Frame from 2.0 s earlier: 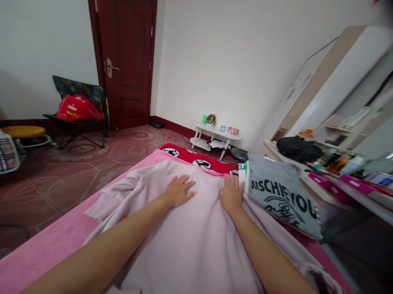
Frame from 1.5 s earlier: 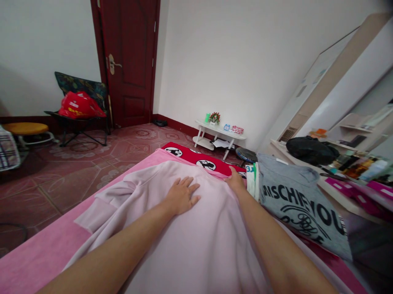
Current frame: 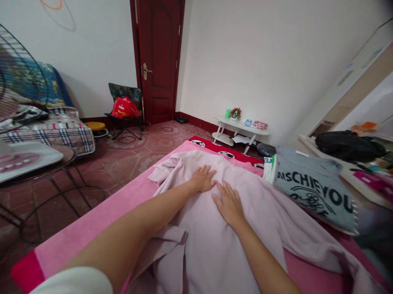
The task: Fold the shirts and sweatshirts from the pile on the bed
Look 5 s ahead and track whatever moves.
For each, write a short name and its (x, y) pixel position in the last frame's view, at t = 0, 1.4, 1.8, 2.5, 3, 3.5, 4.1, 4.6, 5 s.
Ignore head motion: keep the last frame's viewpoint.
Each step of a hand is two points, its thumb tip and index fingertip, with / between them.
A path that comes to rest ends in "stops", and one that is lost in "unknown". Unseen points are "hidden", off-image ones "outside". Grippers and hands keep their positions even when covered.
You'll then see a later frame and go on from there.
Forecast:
light pink sweatshirt with green logo: (212, 216) (206, 238) (216, 228) (215, 200) (215, 200) (208, 206) (210, 211) (204, 217) (197, 212)
left hand: (218, 182)/(215, 172) (134, 231)/(144, 215) (160, 203)/(163, 187) (212, 172)/(210, 165) (172, 177)/(175, 175) (164, 136)/(162, 135) (197, 220)/(213, 210) (138, 238)/(142, 231) (132, 242)/(147, 217)

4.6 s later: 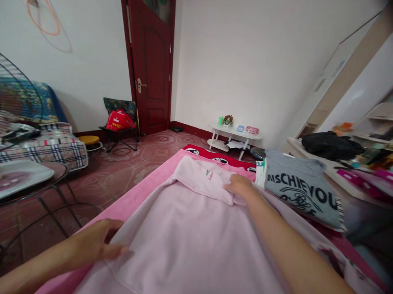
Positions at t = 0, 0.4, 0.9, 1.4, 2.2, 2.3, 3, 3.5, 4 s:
light pink sweatshirt with green logo: (196, 225) (190, 220) (219, 222) (223, 226) (217, 210) (217, 210) (217, 210) (217, 210) (225, 227)
left hand: (129, 251)/(134, 244) (123, 256)/(138, 229) (159, 277)/(174, 250) outside (208, 195)/(207, 183) (208, 195)/(208, 184) (209, 205)/(210, 191) (171, 293)/(193, 251) (210, 206)/(212, 189)
right hand: (222, 186)/(229, 180) (214, 173)/(219, 174) (256, 149)/(261, 155) (253, 184)/(251, 178) (210, 166)/(209, 160) (205, 167)/(205, 161) (216, 197)/(218, 186) (231, 216)/(228, 204) (294, 224)/(300, 229)

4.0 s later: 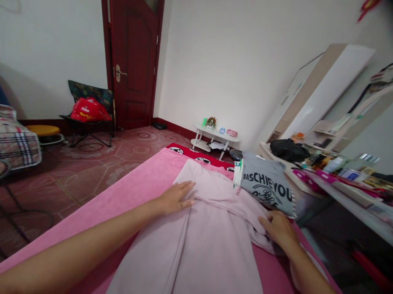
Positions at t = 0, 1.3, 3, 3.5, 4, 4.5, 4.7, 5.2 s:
light pink sweatshirt with green logo: (206, 222) (202, 211) (205, 227) (200, 220) (201, 236) (199, 236) (193, 227) (189, 211)
left hand: (193, 204)/(196, 188) (193, 167)/(194, 162) (197, 242)/(207, 228) (193, 247)/(205, 248) (188, 223)/(198, 205) (195, 155)/(204, 156) (180, 150)/(189, 148) (170, 159)/(169, 161)
right hand: (262, 215)/(266, 218) (181, 240)/(183, 246) (310, 257)/(307, 262) (197, 268)/(190, 229) unknown

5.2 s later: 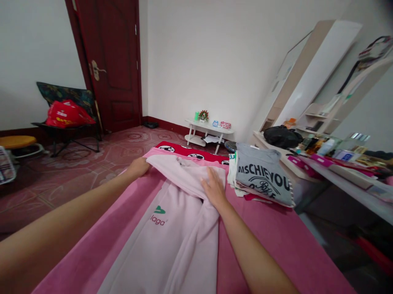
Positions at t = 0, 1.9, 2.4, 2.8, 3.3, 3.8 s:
light pink sweatshirt with green logo: (181, 216) (185, 219) (183, 218) (181, 223) (179, 230) (184, 221)
right hand: (203, 180)/(206, 170) (234, 183)/(228, 181) (217, 181)/(217, 172) (197, 187)/(198, 179) (208, 188)/(206, 183) (205, 173)/(202, 166)

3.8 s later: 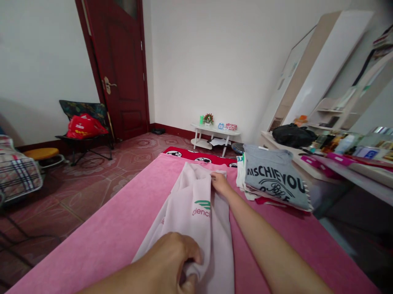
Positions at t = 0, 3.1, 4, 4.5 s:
light pink sweatshirt with green logo: (193, 225) (209, 214) (208, 213) (215, 226)
left hand: (187, 281)/(200, 269) (163, 223)/(166, 235) (210, 192)/(212, 182) (204, 217)/(198, 200)
right hand: (212, 176)/(209, 169) (249, 239)/(232, 226) (215, 188)/(214, 178) (231, 205)/(237, 194)

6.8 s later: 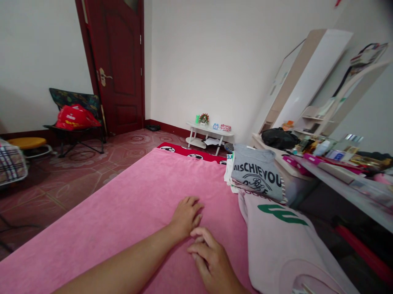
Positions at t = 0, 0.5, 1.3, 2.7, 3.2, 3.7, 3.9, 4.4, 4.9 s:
light pink sweatshirt with green logo: (287, 245) (287, 245) (287, 245) (279, 251) (242, 236) (213, 224) (214, 220) (219, 217) (203, 225)
left hand: (200, 215)/(205, 206) (201, 214)/(205, 206) (201, 213)/(204, 207) (199, 211)/(203, 201) (157, 162)/(153, 148) (173, 199)/(179, 186) (183, 190)/(190, 170) (196, 179)/(205, 179) unknown
right hand: (199, 254)/(187, 255) (197, 251)/(187, 252) (197, 243)/(188, 247) (268, 197)/(272, 200) unknown

